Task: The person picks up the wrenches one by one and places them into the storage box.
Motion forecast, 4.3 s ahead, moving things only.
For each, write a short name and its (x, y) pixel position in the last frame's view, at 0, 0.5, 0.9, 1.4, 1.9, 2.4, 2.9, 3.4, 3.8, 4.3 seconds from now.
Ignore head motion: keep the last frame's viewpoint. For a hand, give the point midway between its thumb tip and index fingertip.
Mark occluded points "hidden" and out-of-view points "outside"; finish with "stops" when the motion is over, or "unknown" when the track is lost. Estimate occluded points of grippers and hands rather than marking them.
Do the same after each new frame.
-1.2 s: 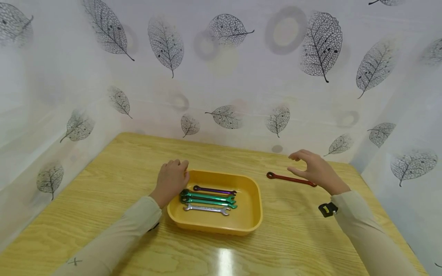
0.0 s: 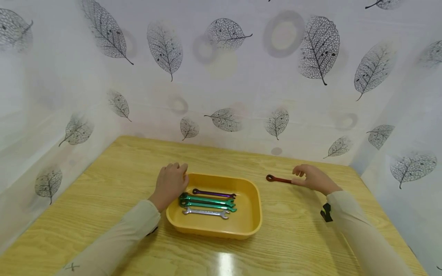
right hand: (293, 179) (295, 182) (295, 184) (295, 184) (296, 184) (296, 184) (297, 185) stops

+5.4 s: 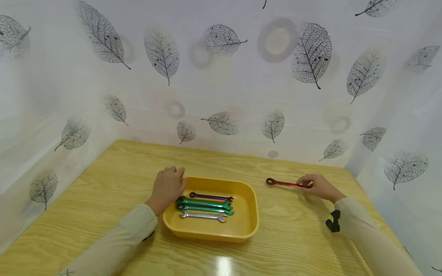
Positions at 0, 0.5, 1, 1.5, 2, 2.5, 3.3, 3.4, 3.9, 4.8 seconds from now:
red combination wrench: (290, 185) (292, 180) (293, 176) (290, 170) (281, 169) (267, 171) (240, 181) (235, 184) (220, 192) (204, 202)
right hand: (299, 187) (300, 184) (302, 180) (299, 175) (290, 174) (277, 177) (253, 187) (249, 188) (235, 196) (218, 203)

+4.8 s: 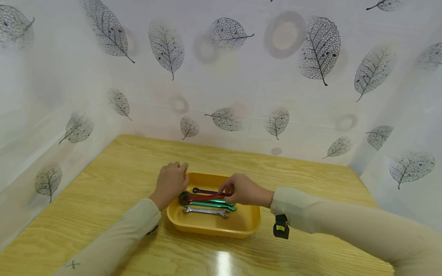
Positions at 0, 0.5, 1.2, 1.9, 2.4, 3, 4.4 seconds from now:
red combination wrench: (207, 198) (203, 204) (200, 209) (202, 211) (206, 214) (207, 217) (206, 220)
right hand: (222, 199) (216, 205) (211, 209) (212, 212) (218, 216) (217, 217) (214, 219)

